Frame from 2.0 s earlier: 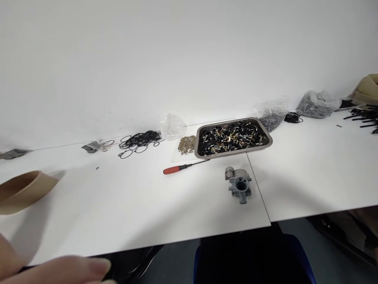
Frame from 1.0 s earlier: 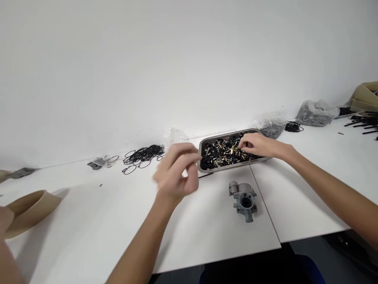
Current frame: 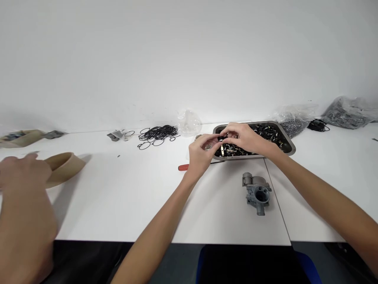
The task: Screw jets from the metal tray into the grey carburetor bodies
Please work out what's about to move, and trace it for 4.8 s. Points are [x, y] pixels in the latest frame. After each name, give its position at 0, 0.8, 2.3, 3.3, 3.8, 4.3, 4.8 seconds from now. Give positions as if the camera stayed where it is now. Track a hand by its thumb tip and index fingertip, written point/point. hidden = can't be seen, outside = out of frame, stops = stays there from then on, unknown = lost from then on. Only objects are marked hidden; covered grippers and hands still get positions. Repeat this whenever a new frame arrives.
red-handled screwdriver: [188, 166] [188, 166] [188, 166] [199, 166] [182, 138] [178, 140] [167, 134]
brass shaft with black lever: [222, 145] [233, 191] [247, 197] stops
left hand: [224, 142]/[222, 136] [233, 192]/[228, 194] [241, 195]/[244, 200] [193, 168]/[192, 162] [178, 124]/[178, 131] [171, 126]/[171, 134] [155, 122]/[160, 129]
right hand: [222, 140]/[221, 139] [238, 172]/[242, 182] [237, 173]/[241, 182] [237, 173]/[241, 184] [236, 171]/[241, 184] [235, 171]/[240, 184] [237, 168]/[234, 170]

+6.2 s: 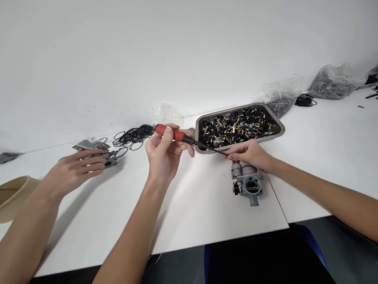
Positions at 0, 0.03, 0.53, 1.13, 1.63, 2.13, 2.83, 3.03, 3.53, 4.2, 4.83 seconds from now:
red-handled screwdriver: [187, 139] [187, 139] [189, 138] [191, 137] [190, 136] [186, 136] [184, 135] [183, 135] stops
left hand: [172, 122]/[178, 129] [172, 122]/[177, 128] [175, 124]/[179, 128] [182, 129]/[184, 130] [175, 124]/[182, 129] [171, 121]/[179, 129] [171, 123]/[177, 128] [170, 122]/[176, 128] [167, 122]/[173, 128] stops
right hand: [225, 159]/[224, 157] [225, 159]/[224, 157] [226, 153]/[225, 151] [227, 151]/[227, 148] [236, 143]/[233, 140] [276, 132]/[274, 133] [266, 127]/[265, 129] [266, 123]/[262, 124] [251, 142]/[259, 144] [252, 141]/[253, 141] [247, 131]/[249, 132]

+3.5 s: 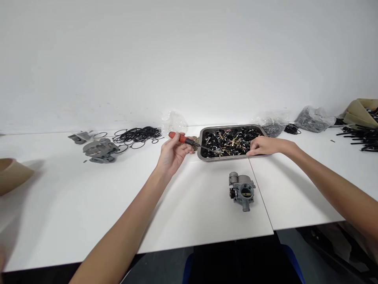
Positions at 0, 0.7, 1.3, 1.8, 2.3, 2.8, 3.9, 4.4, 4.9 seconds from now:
red-handled screwdriver: [190, 141] [189, 141] [188, 141] [187, 140] [187, 140] [188, 141] [213, 124] [229, 145] [239, 152]
round brass plate: hidden hidden [246, 148] [246, 180] [247, 190] [246, 192] stops
left hand: [180, 129]/[183, 135] [180, 128]/[183, 135] [179, 128]/[183, 135] [177, 129]/[182, 135] [177, 129]/[182, 134] [178, 128]/[183, 135] [207, 105]/[220, 114] [227, 129]/[235, 127] [244, 142]/[249, 146]
right hand: [246, 156]/[252, 159] [247, 155]/[248, 155] [245, 145]/[246, 147] [243, 177]/[242, 177] [243, 187]/[243, 189] [242, 190]/[240, 191] [246, 212]/[227, 196] [244, 210]/[227, 196] [244, 209]/[227, 196]

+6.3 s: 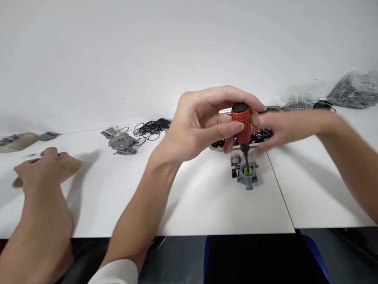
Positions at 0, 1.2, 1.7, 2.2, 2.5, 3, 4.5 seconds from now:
red-handled screwdriver: [244, 140] [248, 137] [242, 141] [247, 144] [246, 138] [245, 136] [246, 132]
left hand: [233, 119]/[240, 107] [266, 139]/[258, 106] [272, 137]/[255, 114] [257, 137]/[270, 107] [257, 130]/[262, 97] [248, 130]/[249, 103] [275, 113]/[247, 109]

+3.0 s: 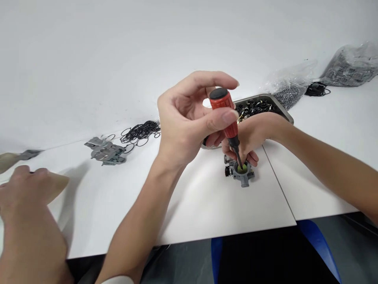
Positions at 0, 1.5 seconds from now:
left hand: [232, 125]/[231, 91] [263, 99]/[231, 98]
right hand: [238, 168]/[235, 162] [238, 167]/[228, 154]

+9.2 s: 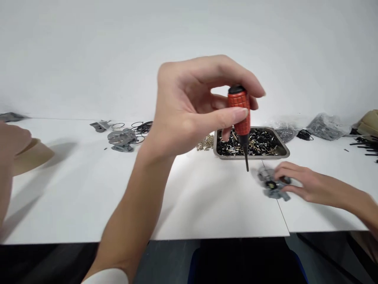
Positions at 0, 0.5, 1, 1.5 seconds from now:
grey carburetor body: [274, 183] [326, 174] [368, 167] hidden
red-handled screwdriver: [243, 132] [242, 135] [263, 149] [227, 170]
left hand: [256, 110]/[259, 95] [250, 117]/[268, 114] [267, 148]/[268, 143] [214, 172]/[216, 172]

